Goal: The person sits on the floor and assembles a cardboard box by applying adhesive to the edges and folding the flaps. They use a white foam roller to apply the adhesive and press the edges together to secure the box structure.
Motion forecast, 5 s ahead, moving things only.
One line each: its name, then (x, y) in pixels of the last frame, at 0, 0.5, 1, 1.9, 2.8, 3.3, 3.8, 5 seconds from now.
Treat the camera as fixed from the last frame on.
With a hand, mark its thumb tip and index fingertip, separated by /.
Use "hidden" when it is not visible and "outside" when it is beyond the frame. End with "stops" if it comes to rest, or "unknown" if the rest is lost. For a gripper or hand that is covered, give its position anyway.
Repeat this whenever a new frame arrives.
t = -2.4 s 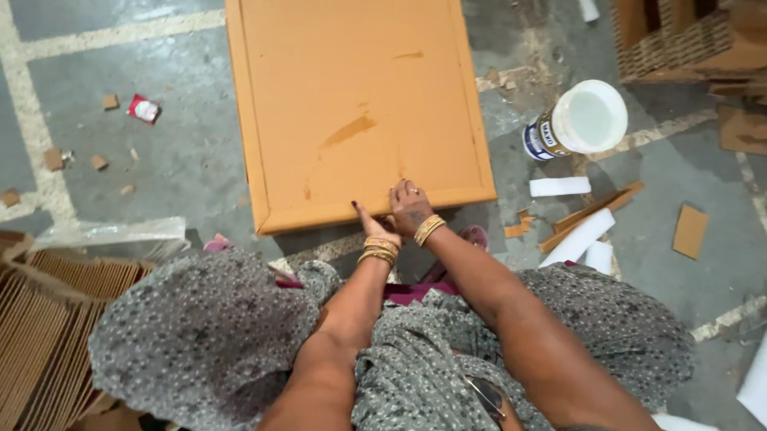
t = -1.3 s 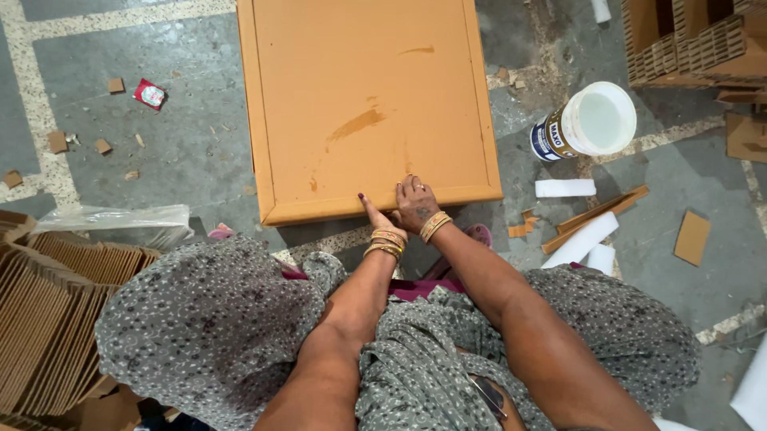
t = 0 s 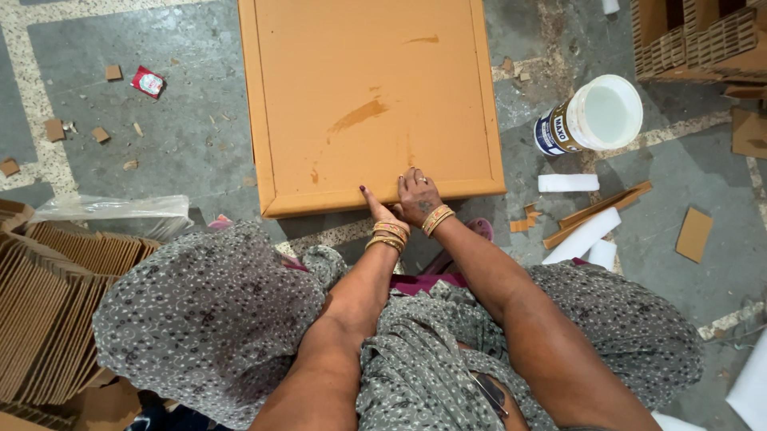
large brown cardboard box panel: (370, 93) (370, 93) (370, 93) (370, 93) (381, 119) (376, 103) (362, 73) (371, 55)
left hand: (360, 187)/(385, 187) (360, 186)/(385, 193) (361, 188)/(384, 188) (381, 185)/(376, 214) (272, 138)/(246, 154) (293, 146)/(259, 157) (285, 141)/(251, 153) (292, 129)/(258, 143)

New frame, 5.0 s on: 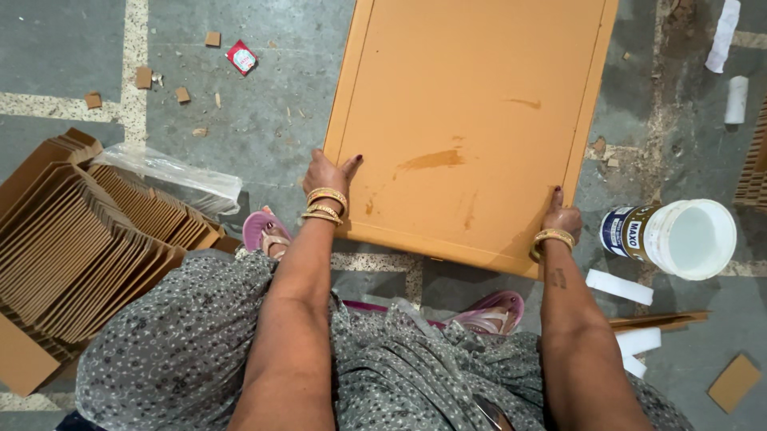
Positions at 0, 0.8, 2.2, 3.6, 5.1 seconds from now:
large brown cardboard box panel: (467, 120) (456, 126) (458, 124) (452, 115) (458, 133)
left hand: (360, 158)/(322, 159) (346, 151)/(316, 152) (360, 36)/(342, 49) (354, 27)/(336, 35) (341, 172)/(323, 176)
right hand: (555, 187)/(561, 215) (557, 182)/(562, 202) (569, 106)/(570, 129) (563, 84)/(566, 103) (566, 214)/(567, 230)

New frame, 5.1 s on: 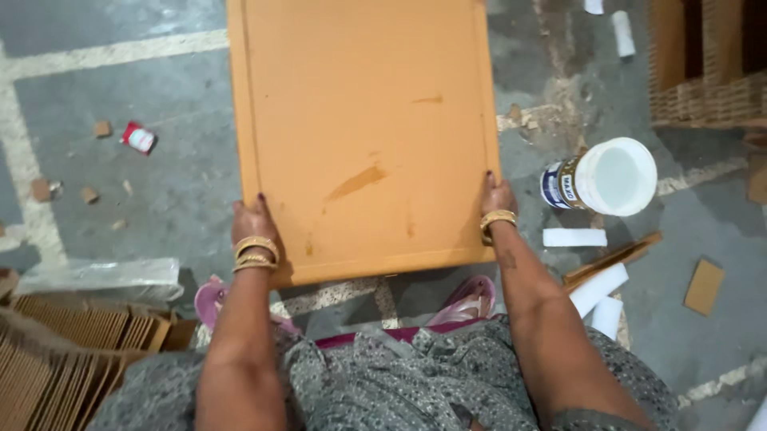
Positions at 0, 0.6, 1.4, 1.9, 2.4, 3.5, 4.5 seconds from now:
large brown cardboard box panel: (366, 122) (356, 116) (380, 112) (379, 105) (378, 80) (390, 78) (381, 91)
left hand: (260, 190)/(245, 200) (249, 143)/(234, 155) (254, 64)/(240, 78) (246, 58)/(233, 65) (249, 101)/(225, 94) (255, 154)/(261, 167) (274, 200)/(258, 204)
right hand: (489, 167)/(497, 183) (479, 118)/(488, 134) (473, 65)/(482, 85) (471, 60)/(480, 79) (488, 101)/(501, 113) (498, 149)/(503, 171) (483, 162)/(491, 175)

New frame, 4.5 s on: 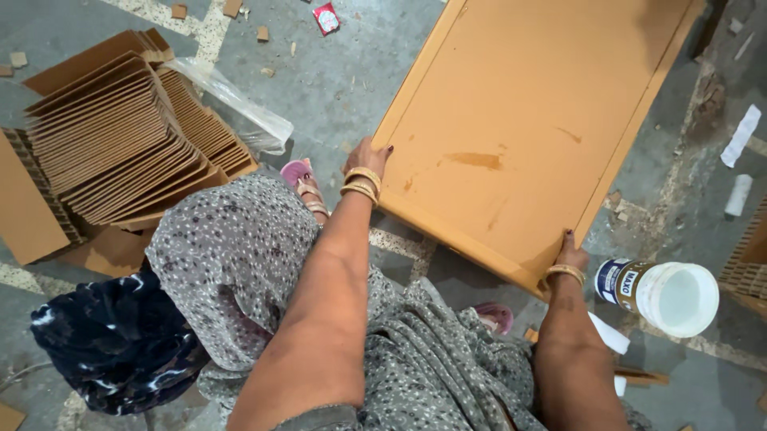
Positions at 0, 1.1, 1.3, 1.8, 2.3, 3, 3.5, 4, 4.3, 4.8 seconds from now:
large brown cardboard box panel: (527, 117) (518, 123) (521, 122) (524, 122) (520, 125) (514, 129) (500, 134) (494, 132) (493, 141) (494, 144)
left hand: (391, 148)/(374, 145) (385, 154)/(366, 146) (384, 153)/(367, 143) (381, 151)/(369, 143) (379, 153)/(368, 146) (380, 155)/(365, 146) (376, 142)/(361, 143) (384, 113)/(368, 119) (399, 92)/(383, 97) (417, 69)/(399, 66)
right hand: (568, 223)/(564, 240) (573, 228)/(571, 251) (575, 229)/(572, 252) (577, 235)/(572, 255) (577, 236)/(572, 255) (579, 234)/(583, 250) (572, 228)/(572, 245) (579, 205)/(580, 222) (585, 186)/(584, 204) (587, 168)/(586, 188)

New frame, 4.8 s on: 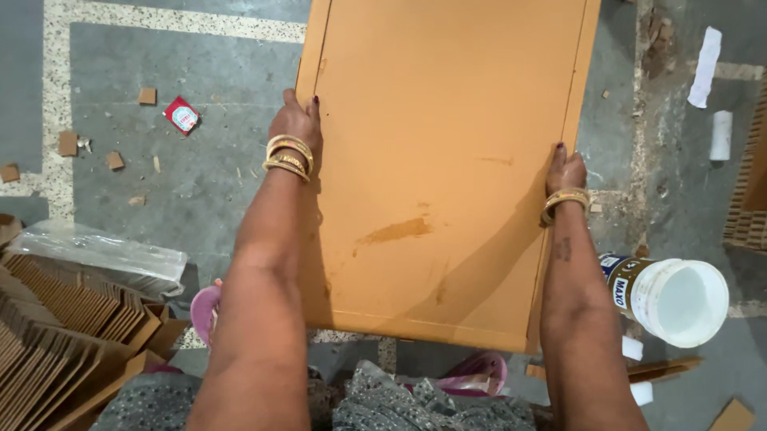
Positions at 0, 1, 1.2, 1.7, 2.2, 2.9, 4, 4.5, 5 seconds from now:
large brown cardboard box panel: (439, 153) (436, 149) (440, 147) (441, 146) (453, 130) (467, 134) (485, 150) (490, 173) (495, 186)
left hand: (313, 99)/(292, 97) (318, 60)/(299, 55) (321, 61)/(303, 58) (308, 167)/(294, 166) (298, 220)/(284, 220) (297, 224)/(285, 221) (290, 220)/(289, 216) (293, 224)/(291, 214) (299, 227)/(296, 217)
right hand: (559, 144)/(563, 163) (556, 118)/(559, 128) (558, 125)/(562, 137) (545, 210)/(553, 219) (529, 272)/(527, 276) (565, 287)/(561, 287) (614, 321)/(615, 321) (621, 343)/(620, 328) (621, 365)/(623, 346)

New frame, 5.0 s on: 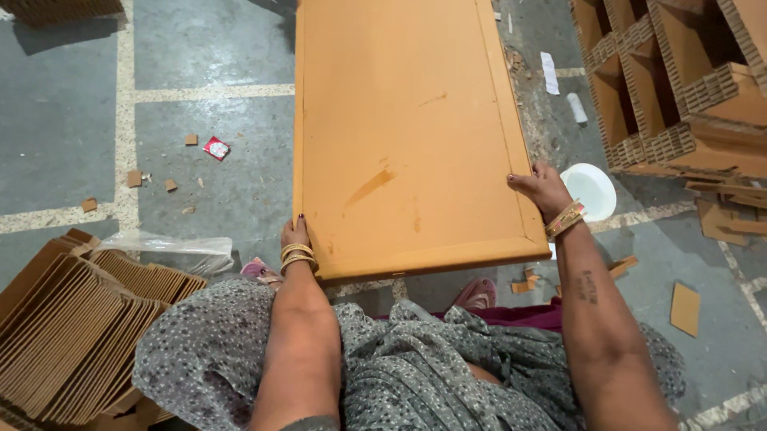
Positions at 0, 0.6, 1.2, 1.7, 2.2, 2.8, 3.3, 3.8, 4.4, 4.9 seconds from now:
large brown cardboard box panel: (407, 120) (406, 121) (405, 112) (403, 110) (410, 120) (447, 136) (455, 133) (460, 130) (445, 137) (406, 139)
left hand: (301, 212)/(297, 214) (301, 210)/(296, 213) (296, 209)/(291, 213) (296, 208)/(290, 210) (305, 216)/(302, 216) (350, 220)/(351, 221) (388, 224)/(397, 224) (389, 217)/(397, 219) (396, 219)/(396, 227) (353, 73)/(376, 85)
right hand: (510, 178)/(511, 174) (510, 175)/(515, 171) (517, 170)/(514, 171) (512, 170)/(511, 171) (510, 152)/(517, 149) (533, 137)/(555, 132) (502, 136)/(543, 118) (517, 148)/(549, 138) (468, 153)/(467, 107) (396, 180)/(394, 139)

